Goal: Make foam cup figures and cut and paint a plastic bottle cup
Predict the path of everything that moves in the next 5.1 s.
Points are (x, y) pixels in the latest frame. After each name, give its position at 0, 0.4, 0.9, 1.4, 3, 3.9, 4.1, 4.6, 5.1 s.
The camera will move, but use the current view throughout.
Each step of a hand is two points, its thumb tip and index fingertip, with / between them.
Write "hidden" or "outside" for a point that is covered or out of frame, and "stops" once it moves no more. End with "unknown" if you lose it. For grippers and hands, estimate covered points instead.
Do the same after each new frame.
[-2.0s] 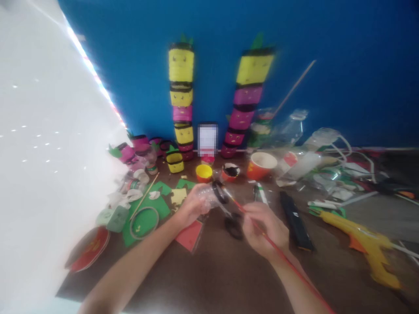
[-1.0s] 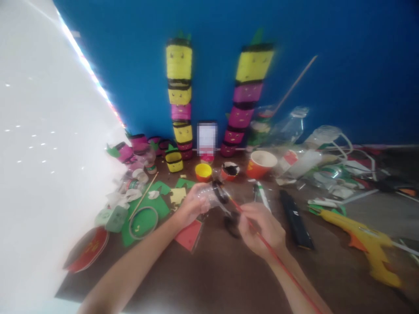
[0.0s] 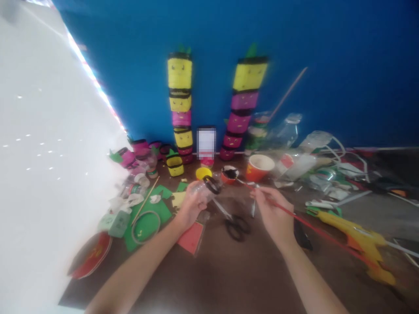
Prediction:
long red paintbrush: (301, 220) (264, 181) (287, 199) (294, 220) (270, 187) (295, 217) (276, 230) (272, 234) (271, 239)
right hand: (256, 192)/(255, 190) (242, 174)/(241, 177) (254, 180)/(251, 182) (261, 200)/(255, 199) (244, 178)/(243, 181) (263, 195)/(258, 192) (250, 207)/(244, 204) (244, 208)/(237, 206) (243, 210)/(236, 206)

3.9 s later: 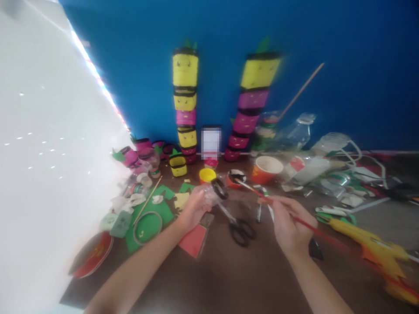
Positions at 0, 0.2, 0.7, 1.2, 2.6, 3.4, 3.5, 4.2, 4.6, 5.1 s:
clear plastic bottle cup with black rim: (215, 192) (215, 192) (215, 194) (216, 195) (214, 195) (214, 192) (217, 195) (218, 198) stops
long red paintbrush: (308, 226) (287, 240) (281, 244) (281, 250) (282, 251) (292, 248) (291, 249) (283, 254) (284, 253) (288, 256)
left hand: (203, 191)/(209, 185) (203, 192)/(209, 186) (205, 193)/(210, 188) (206, 195)/(210, 188) (209, 201)/(206, 184) (205, 195)/(207, 186) (208, 198)/(209, 187) (208, 196)/(212, 190) (208, 198)/(211, 191) (211, 201)/(211, 189)
right hand: (272, 200)/(266, 197) (257, 213)/(251, 210) (250, 214)/(243, 212) (250, 215)/(243, 212) (255, 220)/(249, 218) (266, 217)/(259, 214) (261, 218)/(256, 215) (252, 218)/(248, 217) (255, 221)/(251, 222) (258, 223)/(253, 224)

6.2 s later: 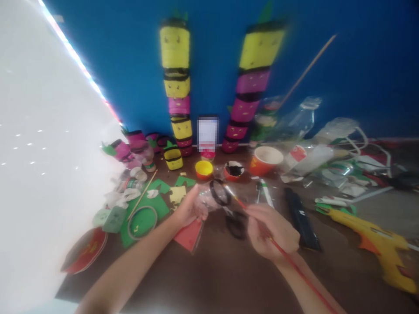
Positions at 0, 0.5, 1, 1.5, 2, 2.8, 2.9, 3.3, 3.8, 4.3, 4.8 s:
clear plastic bottle cup with black rim: (215, 194) (215, 195) (214, 195) (212, 197) (211, 198) (212, 196) (213, 184) (214, 193) (211, 186) (214, 190) (216, 194)
long red paintbrush: (282, 250) (284, 250) (283, 253) (289, 253) (282, 254) (293, 254) (306, 243) (313, 231) (307, 229) (293, 242) (282, 243)
left hand: (198, 183)/(213, 191) (199, 183)/(210, 190) (200, 184)/(210, 189) (197, 181)/(212, 190) (197, 181)/(212, 194) (197, 181)/(211, 189) (205, 191)/(204, 180) (214, 205)/(204, 186) (197, 185)/(200, 180) (198, 189)/(208, 184) (202, 192)/(210, 187)
right hand: (252, 216)/(247, 215) (255, 219)/(249, 219) (257, 219)/(250, 220) (261, 220)/(254, 218) (253, 219)/(248, 219) (265, 223)/(259, 222) (282, 215)/(280, 206) (282, 199)/(286, 192) (279, 204)/(270, 198) (261, 212)/(255, 202) (252, 213)/(246, 211)

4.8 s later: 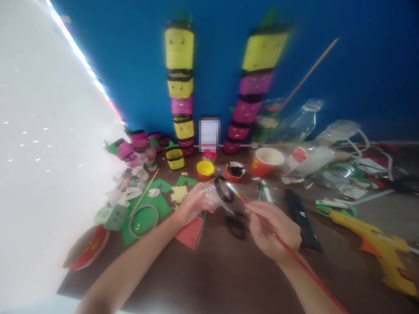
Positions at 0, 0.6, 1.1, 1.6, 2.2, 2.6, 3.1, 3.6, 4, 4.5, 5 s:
clear plastic bottle cup with black rim: (217, 194) (218, 193) (210, 182) (210, 183) (210, 182) (214, 185) (219, 190) stops
long red paintbrush: (283, 242) (285, 246) (310, 218) (283, 186) (298, 190) (310, 219) (292, 237) (288, 240) (286, 243) (284, 243) (290, 245)
left hand: (203, 191)/(212, 187) (206, 193)/(212, 185) (196, 182)/(206, 177) (195, 180)/(206, 177) (200, 187)/(206, 176) (203, 188)/(209, 179) (208, 194)/(212, 182) (209, 196)/(211, 182) (211, 198)/(211, 182) stops
right hand: (254, 213)/(248, 211) (256, 216)/(248, 213) (270, 186)/(265, 183) (250, 174)/(246, 175) (266, 173)/(261, 175) (271, 195)/(266, 193) (255, 207)/(249, 202) (257, 210)/(251, 207) (259, 213)/(251, 211) stops

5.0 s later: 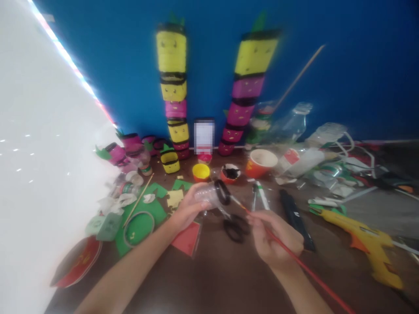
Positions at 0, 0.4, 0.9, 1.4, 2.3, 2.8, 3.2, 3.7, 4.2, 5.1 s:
long red paintbrush: (286, 249) (278, 247) (288, 251) (278, 247) (283, 253) (287, 253) (284, 249) (277, 252) (283, 255) (274, 255)
left hand: (208, 204)/(207, 184) (209, 204)/(207, 185) (207, 201)/(207, 185) (201, 194)/(209, 190) (203, 195)/(211, 189) (204, 196)/(208, 187) (199, 190)/(207, 187) (199, 188)/(214, 191) (199, 189)/(210, 189) (199, 189)/(213, 193)
right hand: (255, 216)/(248, 216) (250, 215)/(243, 212) (259, 218)/(252, 216) (251, 218)/(245, 215) (255, 221)/(248, 220) (261, 222)/(256, 221) (258, 221)/(252, 218) (251, 220)/(244, 218) (257, 224)/(250, 223) (248, 222)/(241, 220)

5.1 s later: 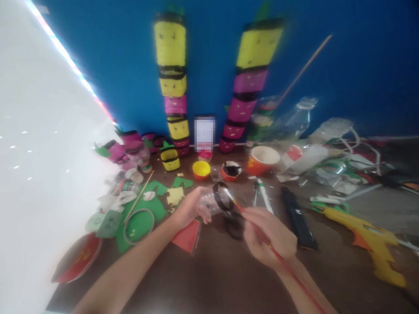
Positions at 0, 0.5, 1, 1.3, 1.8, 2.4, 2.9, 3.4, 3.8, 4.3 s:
clear plastic bottle cup with black rim: (216, 199) (215, 198) (214, 198) (214, 198) (214, 195) (216, 194) (215, 190) (214, 191) (216, 193) (217, 194)
long red paintbrush: (275, 253) (271, 250) (277, 252) (275, 252) (285, 253) (307, 234) (308, 233) (280, 248) stops
left hand: (199, 187)/(213, 190) (199, 186)/(213, 189) (199, 184)/(213, 189) (198, 185)/(214, 189) (198, 184)/(207, 184) (201, 192)/(208, 184) (205, 195)/(206, 179) (198, 188)/(211, 189) stops
right hand: (249, 220)/(241, 218) (249, 220)/(242, 216) (251, 221)/(244, 217) (249, 220)/(243, 217) (258, 223)/(252, 221) (273, 205)/(267, 199) (271, 206)/(267, 201) (252, 217)/(246, 215) (250, 216)/(243, 213) (252, 217)/(246, 215)

